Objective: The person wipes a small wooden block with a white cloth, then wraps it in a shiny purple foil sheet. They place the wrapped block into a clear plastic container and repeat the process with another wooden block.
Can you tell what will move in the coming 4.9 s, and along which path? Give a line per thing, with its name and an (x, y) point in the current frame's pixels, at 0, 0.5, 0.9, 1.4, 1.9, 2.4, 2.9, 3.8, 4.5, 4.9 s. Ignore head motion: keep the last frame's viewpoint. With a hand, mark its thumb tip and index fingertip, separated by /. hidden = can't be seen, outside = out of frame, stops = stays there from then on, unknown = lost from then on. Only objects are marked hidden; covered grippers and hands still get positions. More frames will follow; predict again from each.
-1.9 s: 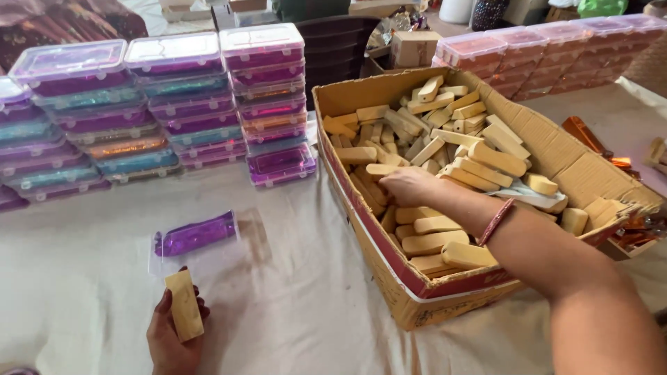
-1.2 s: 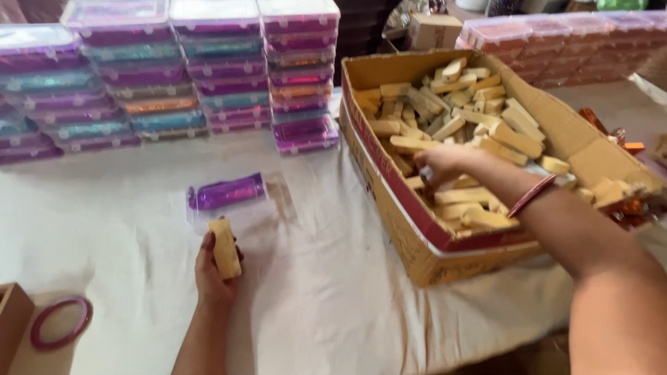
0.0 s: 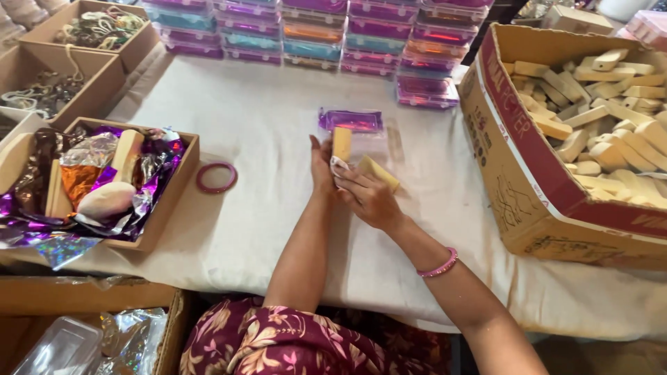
small wooden block: (341, 147) (343, 151) (351, 168) (351, 158) (351, 166) (350, 158) (355, 152) (359, 170) (335, 143) (359, 171)
white cloth: (339, 165) (339, 173) (358, 145) (355, 152) (361, 148) (351, 148) (349, 150) (374, 139) (339, 159) (369, 143)
left hand: (313, 139)/(342, 131) (308, 141)/(348, 137) (332, 140)/(363, 143) (326, 142)/(356, 143) (324, 140)/(361, 143) (317, 140)/(350, 137) (318, 140)/(353, 138) (329, 141)/(367, 144) (316, 137)/(341, 134) (353, 151)/(362, 141)
right hand: (343, 192)/(338, 179) (345, 198)/(339, 188) (351, 183)/(358, 150) (352, 187)/(351, 162) (346, 188)/(350, 154) (340, 196)/(344, 156) (339, 204)/(345, 156) (353, 182)/(370, 140) (344, 196)/(334, 176) (377, 167)/(369, 143)

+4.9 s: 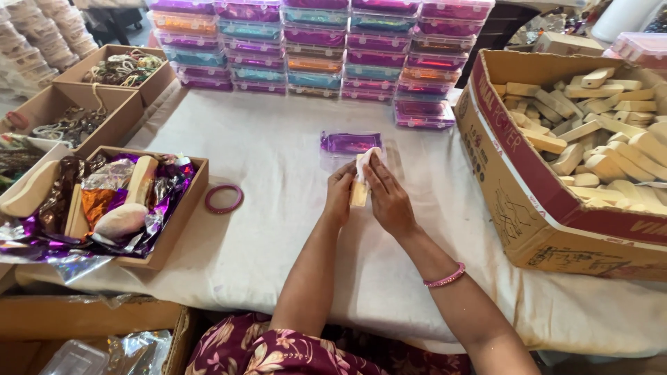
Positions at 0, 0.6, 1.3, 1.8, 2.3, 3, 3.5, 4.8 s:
small wooden block: (360, 190) (363, 188) (355, 180) (354, 186) (360, 185) (351, 180) (329, 173) (339, 167)
white cloth: (366, 162) (377, 157) (360, 175) (359, 162) (366, 155) (360, 173) (364, 206) hidden
left hand: (353, 170)/(361, 161) (360, 167)/(370, 163) (348, 163)/(358, 154) (352, 172)/(361, 163) (343, 157)/(371, 160) (345, 158)/(361, 157) (312, 160)/(329, 161) (324, 158)/(341, 157)
right hand: (375, 185)/(365, 162) (378, 179)/(375, 161) (364, 195)/(353, 178) (362, 190)/(358, 171) (355, 195)/(364, 161) (356, 197)/(359, 171) (352, 205)/(366, 207) (356, 201)/(339, 182)

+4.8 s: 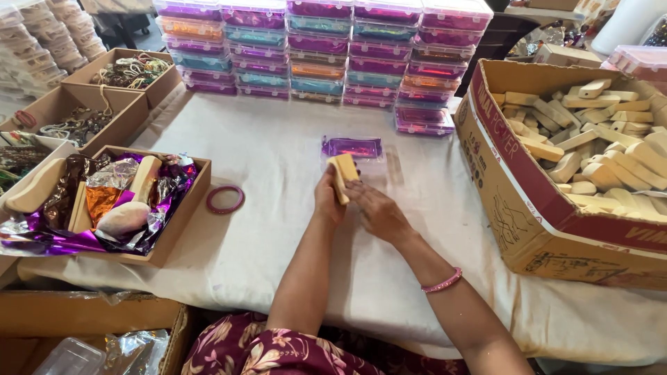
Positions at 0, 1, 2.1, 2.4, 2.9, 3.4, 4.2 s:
small wooden block: (346, 174) (339, 174) (339, 174) (350, 182) (353, 190) (342, 195) (323, 205)
white cloth: hidden hidden (338, 190) (355, 185) (359, 173) (377, 186) (377, 193)
left hand: (331, 165)/(348, 164) (326, 164)/(339, 158) (323, 166)/(338, 159) (342, 170)/(344, 157) (349, 169)/(357, 164) (339, 179)/(334, 167) (362, 171)/(352, 162)
right hand: (363, 207)/(346, 188) (349, 213)/(335, 201) (355, 205)/(338, 195) (362, 200)/(352, 183) (364, 195)/(356, 174) (381, 194)/(377, 183) (373, 189)/(371, 183)

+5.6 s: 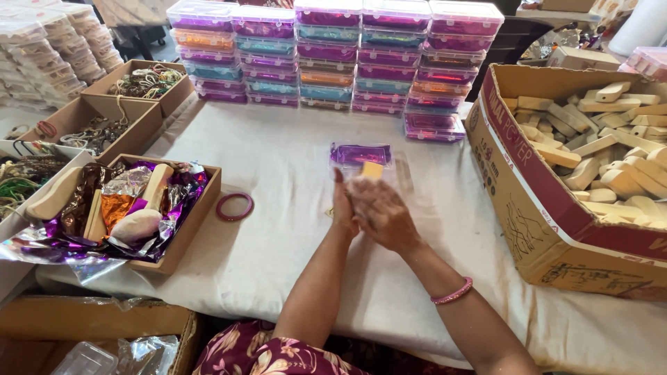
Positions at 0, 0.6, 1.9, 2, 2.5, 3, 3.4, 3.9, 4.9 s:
small wooden block: (330, 213) (361, 193) hidden hidden (368, 172) (359, 171) hidden hidden (367, 189)
small wooden block: (370, 177) (383, 233) (406, 222) (405, 222) hidden hidden hidden hidden hidden
white cloth: (360, 185) (383, 190) (410, 187) (409, 183) (363, 195) (358, 221) (400, 190) (381, 184) (379, 188)
left hand: (330, 170)/(365, 167) (360, 197)/(357, 190) (410, 235)/(402, 204) (405, 239)/(399, 204) (352, 170)/(364, 163) (342, 166)/(363, 161) (391, 199)/(395, 168) (376, 196)/(379, 161) (382, 192)/(373, 168)
right hand: (353, 215)/(351, 193) (390, 198)/(382, 188) (427, 177)/(422, 173) (424, 177)/(418, 173) (363, 210)/(365, 179) (361, 217)/(359, 188) (411, 181)/(404, 172) (390, 183)/(390, 167) (392, 204)/(378, 181)

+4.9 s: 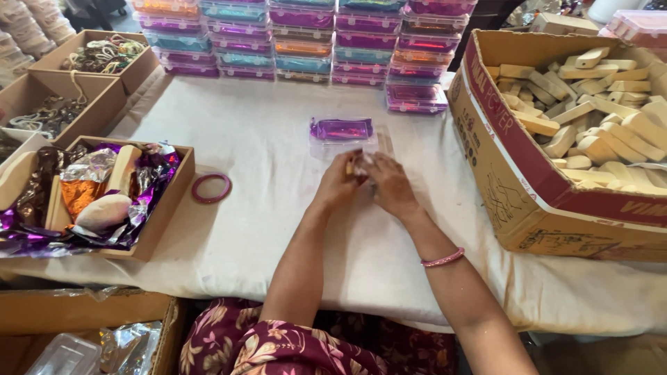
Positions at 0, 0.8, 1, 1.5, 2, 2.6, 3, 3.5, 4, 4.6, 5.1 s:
small wooden block: (350, 169) (353, 165) (354, 164) (355, 162) (352, 158) (348, 153) (328, 158) (328, 161) (330, 160) (321, 159) (355, 157)
small wooden block: hidden hidden hidden (359, 181) (359, 181) (359, 181) (359, 181) hidden hidden (339, 154) (347, 174)
white cloth: (363, 167) (365, 161) (367, 164) (360, 155) (357, 148) (337, 173) (324, 197) (358, 170) (347, 155) (341, 176) (369, 141)
left hand: (365, 171)/(356, 147) (364, 183)/(355, 171) (366, 184)/(355, 170) (345, 158)/(354, 159) (349, 158)/(355, 150) (331, 151)/(352, 152) (316, 150)/(331, 145) (322, 150)/(334, 146) (315, 149)/(340, 141) (314, 151)/(338, 141) (349, 153)/(367, 150)
right hand: (376, 183)/(361, 160) (367, 177)/(357, 157) (378, 166)/(367, 154) (360, 172)/(360, 162) (350, 179)/(353, 145) (338, 192)/(335, 165) (323, 210)/(319, 181) (354, 195)/(357, 172) (337, 194)/(340, 158) (345, 192)/(337, 171) (351, 180)/(367, 142)

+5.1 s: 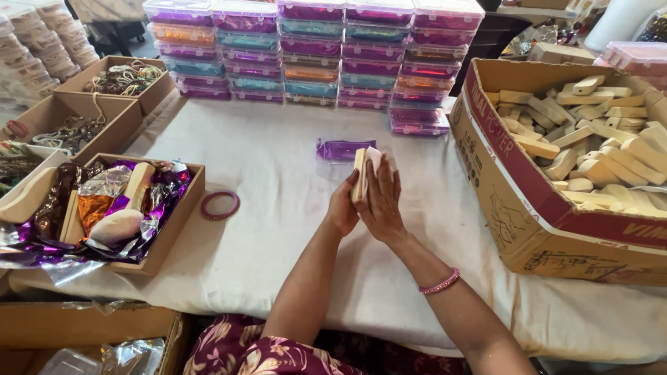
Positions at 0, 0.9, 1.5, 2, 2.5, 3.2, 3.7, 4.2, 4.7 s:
small wooden block: (359, 175) (367, 200) (370, 200) (373, 201) (374, 200) (376, 200) (360, 197) (352, 168) (344, 178)
small wooden block: (353, 191) (365, 223) stops
white cloth: (373, 159) (386, 155) (366, 166) (402, 155) (349, 171) (396, 160) (366, 164) (343, 178) hidden
left hand: (353, 170)/(370, 168) (360, 171)/(369, 162) (344, 167)/(366, 165) (364, 174)/(386, 185) (363, 185)/(371, 177) (384, 193)/(387, 183) (348, 175)/(357, 167) (338, 173)/(346, 163) (336, 166)/(345, 162)
right hand: (356, 196)/(371, 161) (373, 184)/(384, 154) (357, 194)/(368, 160) (390, 170)/(404, 148) (346, 205)/(347, 174) (397, 172)/(399, 157) (366, 186)/(373, 162) (345, 200)/(341, 179) (361, 203)/(369, 189)

